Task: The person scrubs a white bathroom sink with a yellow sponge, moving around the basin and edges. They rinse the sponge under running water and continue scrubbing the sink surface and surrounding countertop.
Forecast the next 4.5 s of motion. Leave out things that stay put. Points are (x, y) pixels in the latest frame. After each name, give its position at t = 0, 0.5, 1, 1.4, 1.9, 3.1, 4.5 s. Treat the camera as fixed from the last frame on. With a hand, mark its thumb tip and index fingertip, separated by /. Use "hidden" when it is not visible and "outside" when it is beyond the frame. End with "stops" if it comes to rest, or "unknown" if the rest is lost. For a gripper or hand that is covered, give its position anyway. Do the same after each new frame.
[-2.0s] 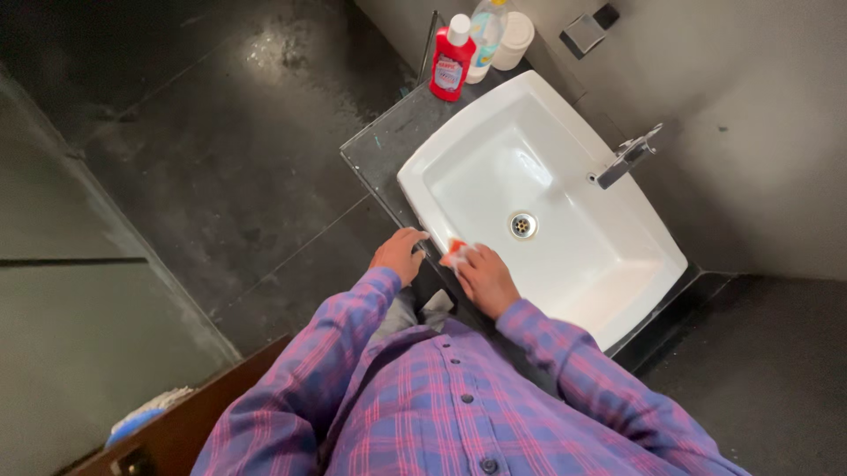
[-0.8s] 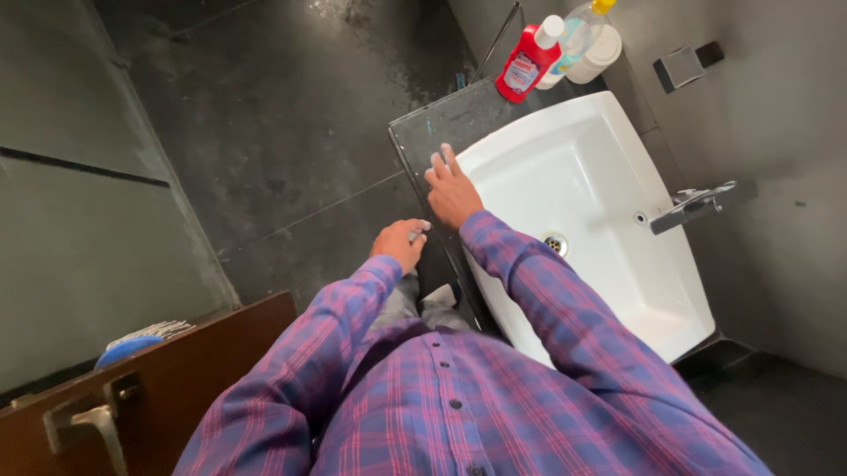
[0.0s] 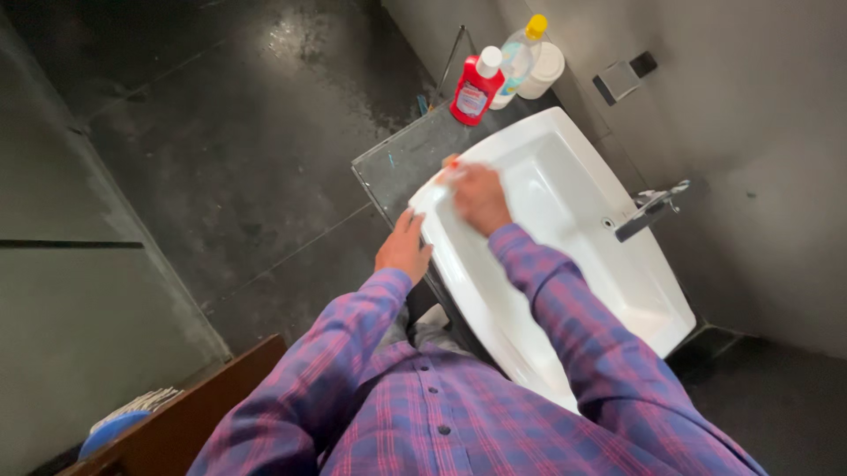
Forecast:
yellow and orange sponge: (451, 169) (446, 182) (467, 160) (556, 113) (456, 196) (454, 213) (488, 224)
left hand: (429, 249)/(421, 215) (435, 250)/(430, 200) (431, 254)/(430, 200) (429, 253)/(430, 200) (432, 251)/(434, 197) (433, 247)/(439, 192) (437, 249)/(443, 190)
right hand: (457, 191)/(445, 177) (454, 202)/(449, 189) (473, 177)/(462, 176) (555, 127)/(550, 114) (460, 209)/(465, 197) (455, 214)/(462, 208) (493, 251)/(482, 230)

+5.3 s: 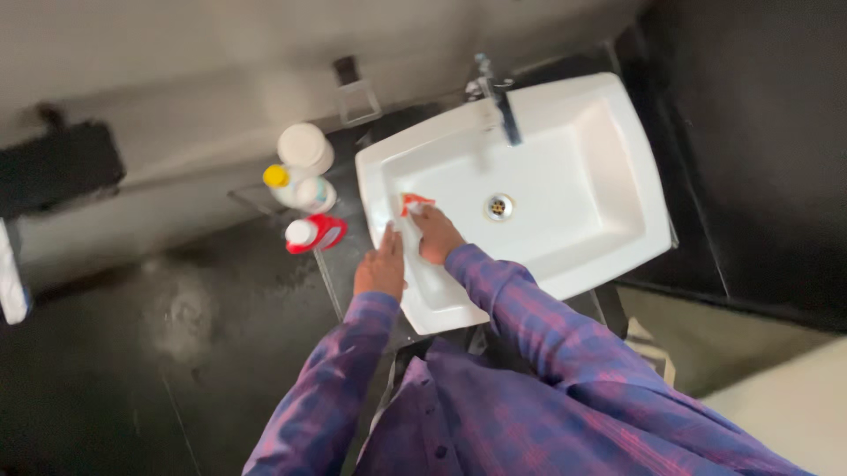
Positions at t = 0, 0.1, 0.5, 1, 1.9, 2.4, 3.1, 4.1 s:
yellow and orange sponge: (414, 205) (419, 213) (494, 194) (459, 202) (459, 280) (424, 300) (497, 306) (386, 315)
left hand: (399, 285)/(394, 231) (393, 282)/(388, 220) (385, 276)/(380, 212) (385, 274)/(381, 209) (391, 277)/(381, 211) (386, 275)/(377, 216) (379, 281)/(375, 245) (373, 316)/(401, 286)
right hand: (427, 239)/(413, 212) (435, 245)/(420, 221) (485, 223)/(484, 204) (462, 222)/(458, 200) (451, 286)/(465, 280) (424, 295)/(433, 297) (490, 318)/(494, 308) (395, 317)/(389, 310)

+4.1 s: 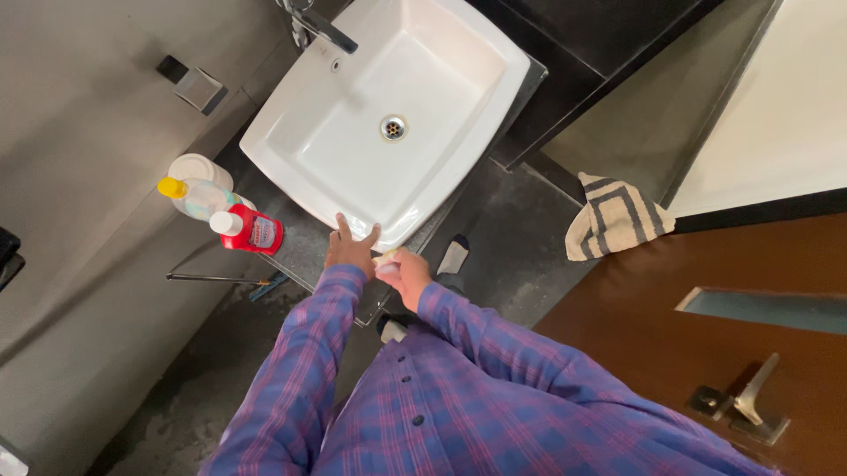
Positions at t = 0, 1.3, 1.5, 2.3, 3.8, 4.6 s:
yellow and orange sponge: (388, 262) (434, 212) (405, 240) (443, 188) (455, 177) (472, 138)
left hand: (374, 264)/(379, 225) (370, 251)/(376, 228) (371, 247)/(376, 225) (372, 241)/(383, 215) (379, 238)/(392, 211) (389, 235)/(399, 213)
right hand: (396, 258)/(388, 257) (425, 217)/(434, 211) (395, 244)/(405, 237) (438, 193)/(448, 181) (448, 181)/(460, 172) (472, 158)/(468, 148)

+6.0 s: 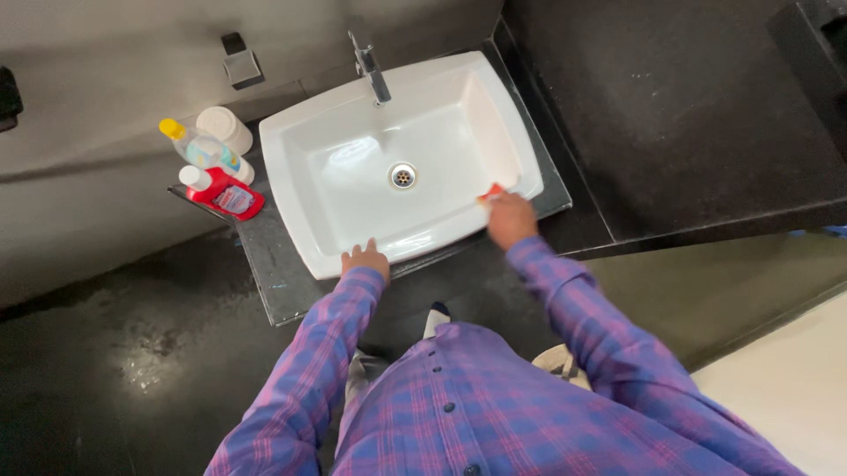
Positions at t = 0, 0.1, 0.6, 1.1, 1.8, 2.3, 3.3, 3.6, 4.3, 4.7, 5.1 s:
yellow and orange sponge: (492, 197) (447, 215) (511, 180) (403, 231) (320, 252) (290, 246) (276, 162) (281, 236) (337, 80) (249, 141) (275, 191)
left hand: (379, 275)/(378, 262) (380, 279)/(378, 262) (388, 286)/(377, 245) (378, 298)/(365, 259) (325, 293)/(306, 267) (287, 290)/(279, 266) (272, 283)/(267, 264) (282, 259)/(275, 242) (304, 240)/(288, 218) (304, 247)/(292, 223) (298, 250)/(293, 233)
right hand: (493, 210)/(488, 210) (455, 231)/(450, 229) (510, 193)/(508, 190) (413, 242)/(412, 242) (332, 265)/(325, 262) (302, 262)/(294, 255) (282, 186)/(282, 176) (288, 249)/(283, 241) (325, 116)/(334, 82) (274, 163)/(254, 144) (297, 207)/(287, 201)

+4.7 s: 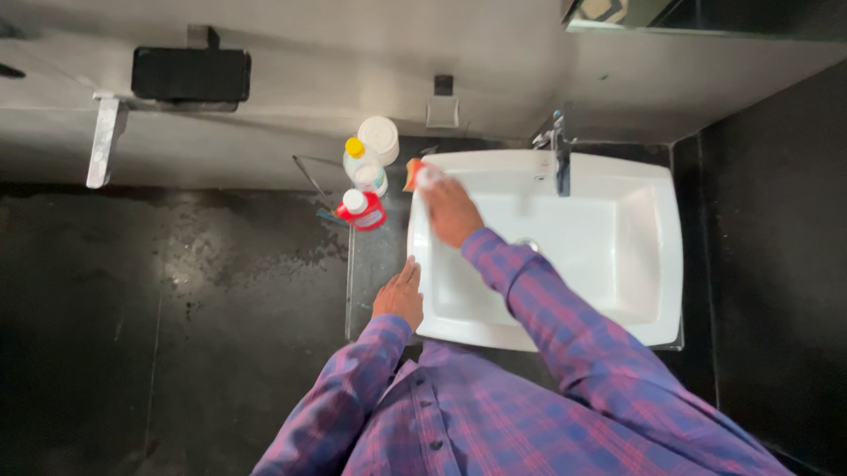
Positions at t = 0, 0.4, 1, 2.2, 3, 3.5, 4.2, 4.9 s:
yellow and orange sponge: (418, 175) (418, 230) (423, 227) (544, 323) (528, 335) (676, 321) (689, 168) (639, 154)
left hand: (419, 296)/(417, 264) (412, 295)/(412, 272) (404, 307)/(407, 289) (461, 344)/(466, 324) (502, 347)/(507, 330) (542, 335)/(546, 317) (571, 305)/(567, 288) (539, 285)/(532, 266)
right hand: (431, 205)/(423, 180) (431, 255)/(424, 244) (435, 245)/(429, 239) (544, 342)/(541, 335) (529, 357)/(532, 355) (666, 337)/(669, 331) (653, 209)/(684, 174) (621, 199)/(638, 159)

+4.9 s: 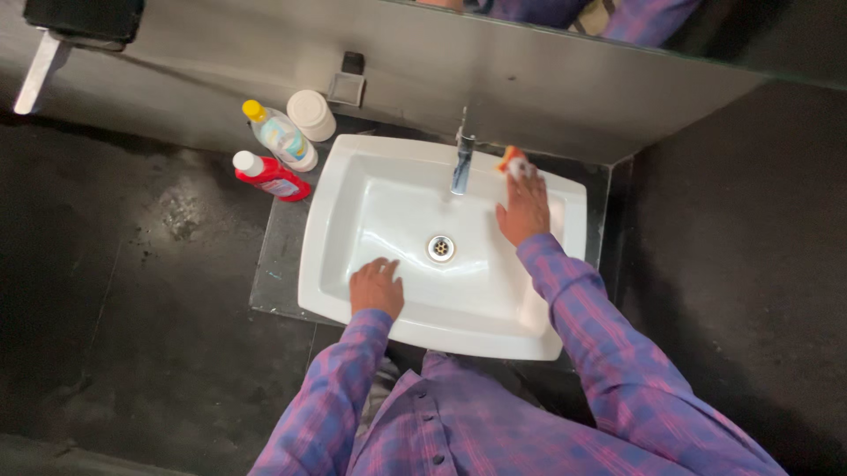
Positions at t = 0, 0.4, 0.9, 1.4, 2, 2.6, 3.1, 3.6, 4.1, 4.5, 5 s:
yellow and orange sponge: (512, 161) (432, 156) (295, 190) (294, 282) (303, 277) (325, 275) (304, 274) (285, 274) (307, 305) (337, 295) (359, 286)
left hand: (399, 280)/(396, 261) (353, 279)/(343, 254) (288, 289)/(282, 266) (273, 285)/(280, 266) (297, 294)/(297, 264) (305, 292)/(307, 266) (294, 290)/(296, 268) (278, 289)/(282, 271) (281, 287)/(286, 274) (307, 298)/(303, 270) (311, 306)/(302, 265)
right hand: (495, 206)/(510, 167) (416, 210)/(431, 164) (319, 224)/(298, 195) (313, 309)/(299, 289) (319, 291)/(311, 280) (364, 258)/(356, 273) (310, 284)/(313, 263) (294, 288)/(296, 285) (312, 319)/(316, 313) (347, 303)/(351, 299) (365, 291)/(371, 288)

